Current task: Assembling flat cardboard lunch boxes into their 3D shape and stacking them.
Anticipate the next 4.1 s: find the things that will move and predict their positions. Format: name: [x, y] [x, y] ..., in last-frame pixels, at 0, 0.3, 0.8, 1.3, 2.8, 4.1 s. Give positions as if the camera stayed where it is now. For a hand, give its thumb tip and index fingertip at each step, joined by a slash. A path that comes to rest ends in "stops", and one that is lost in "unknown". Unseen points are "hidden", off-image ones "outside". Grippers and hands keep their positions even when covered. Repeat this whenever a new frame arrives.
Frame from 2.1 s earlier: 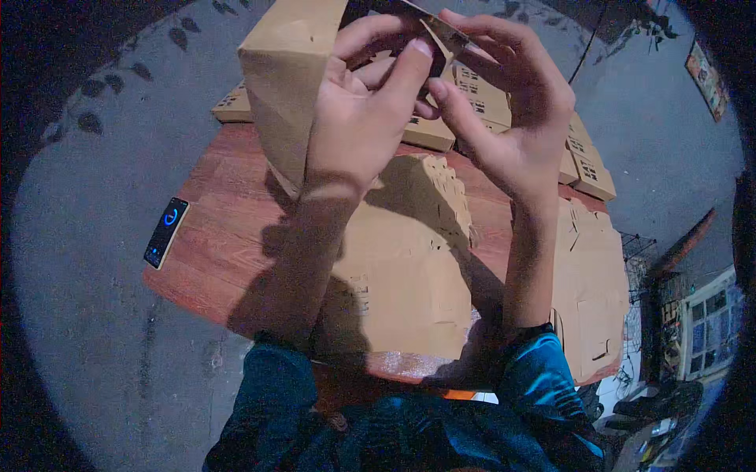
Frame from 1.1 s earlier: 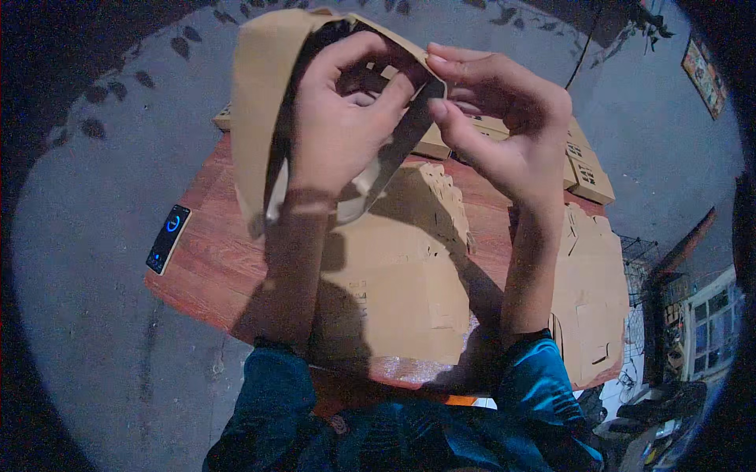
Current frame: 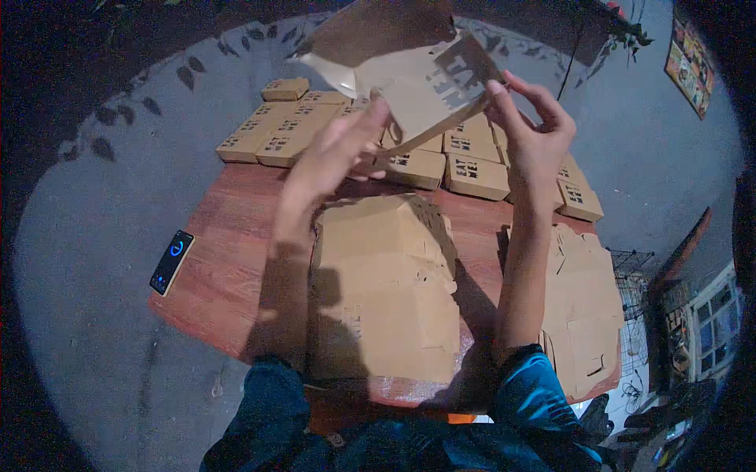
brown cardboard lunch box: [402, 73] [389, 76] [430, 79] [427, 95] [485, 118] [421, 131]
left hand: [383, 106]/[386, 143] [368, 116]/[374, 123] [370, 124]/[374, 119] [382, 112]/[391, 104] [393, 90]/[389, 66] [301, 112]/[287, 79]
right hand: [491, 86]/[499, 76] [460, 96]/[473, 80] [417, 156]/[407, 133] [430, 121]/[438, 115] [400, 119]/[412, 95] [387, 206]/[383, 187]

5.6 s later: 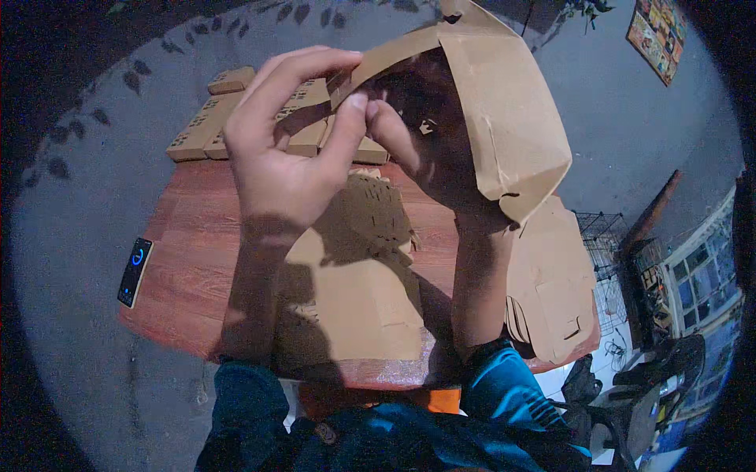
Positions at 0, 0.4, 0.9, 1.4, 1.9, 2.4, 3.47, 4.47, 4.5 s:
brown cardboard lunch box: [472, 106] [415, 131] [375, 146] [348, 146] [386, 104] [335, 59] [280, 110] [297, 89] [296, 90]
left hand: [347, 98]/[350, 59] [317, 83]/[318, 68] [281, 85]/[281, 72] [278, 73]/[285, 51] [340, 87]/[340, 65] [304, 62]/[330, 52] [365, 63]/[322, 15] [357, 59]/[363, 60] [354, 58]/[368, 56]
right hand: [381, 125]/[392, 78] [352, 143]/[356, 81] [472, 119]/[460, 71] [421, 130]/[426, 105] [441, 54]/[447, 55] [381, 91]/[386, 72] [394, 55]/[398, 51] [390, 71]/[395, 49] [388, 72]/[392, 55]

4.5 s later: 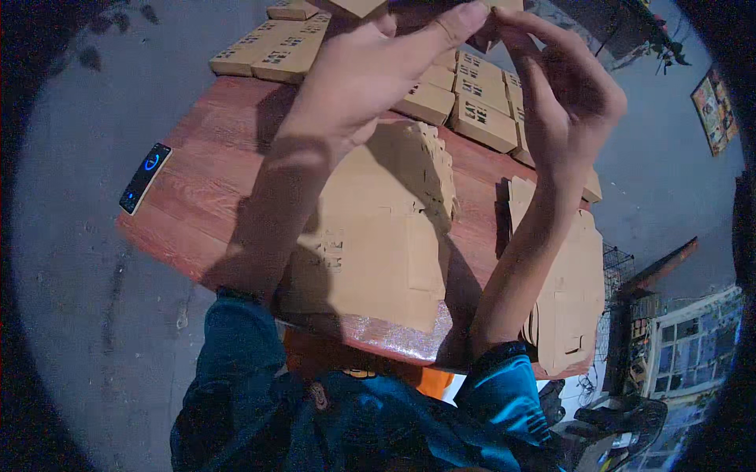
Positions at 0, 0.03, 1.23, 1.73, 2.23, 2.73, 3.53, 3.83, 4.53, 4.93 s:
brown cardboard lunch box: [408, 9] [408, 10] [505, 8] [486, 40] [460, 51] [456, 62] [435, 51] [443, 42] [435, 46] [434, 46]
left hand: [499, 1]/[484, 9] outside/[493, 7] [487, 63]/[488, 35] [471, 62]/[464, 33] [491, 3]/[489, 4] [481, 17]/[480, 10] [466, 11]/[469, 9] [445, 15]/[450, 7] [431, 15]/outside [428, 17]/outside
right hand: [507, 29]/[518, 12] [507, 29]/[515, 16] [549, 24]/[588, 7] [529, 33]/[540, 15] [529, 27]/[538, 13] [515, 26]/[523, 11] [496, 34]/[505, 19] [503, 46]/[507, 25] [494, 42]/[502, 26] [485, 39]/[489, 25]

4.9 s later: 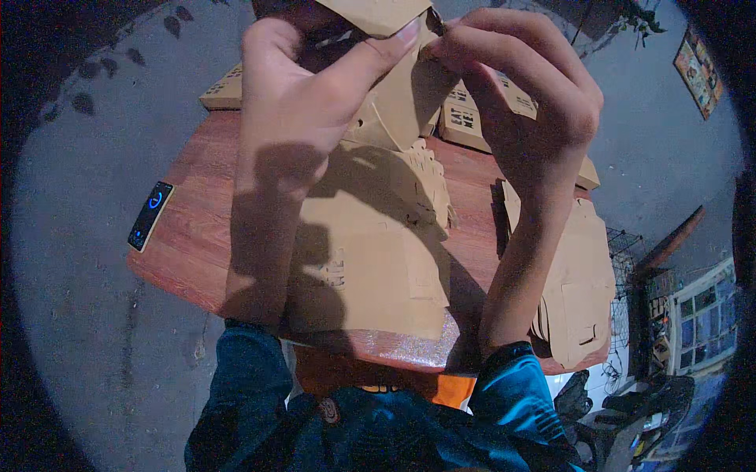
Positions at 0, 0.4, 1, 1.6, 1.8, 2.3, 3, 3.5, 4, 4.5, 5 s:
left hand: [385, 38]/[371, 10] [394, 29]/[384, 11] [418, 17]/[418, 6] [409, 5]/outside stops
right hand: [443, 49]/[442, 35] [449, 54]/[447, 37] [446, 44]/[448, 25] [436, 39]/[434, 7] [441, 41]/[440, 11] [440, 40]/[435, 8] [435, 38]/[429, 9] [432, 39]/[441, 17] [432, 39]/[446, 22] [431, 45]/[452, 25] [447, 52]/[457, 20]

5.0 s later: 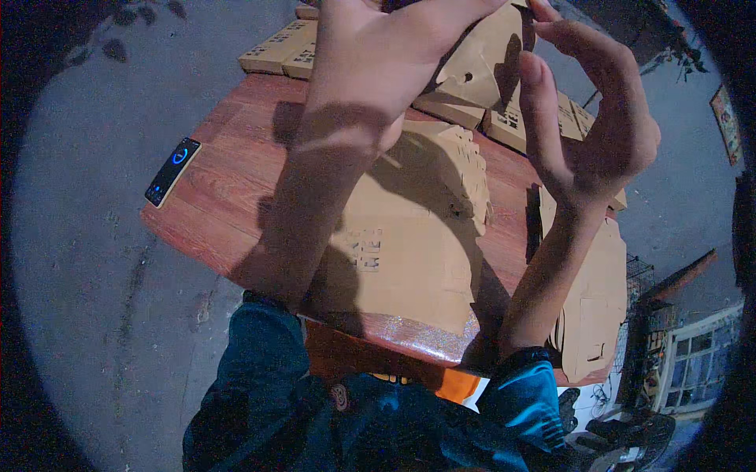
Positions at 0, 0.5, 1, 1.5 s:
brown cardboard lunch box: [475, 47] [476, 46] [441, 22] [443, 80]
left hand: outside outside outside [491, 44]/[486, 53]
right hand: [534, 51]/[551, 24] [533, 51]/[552, 14] [493, 61]/[540, 0] [485, 50]/[495, 28]

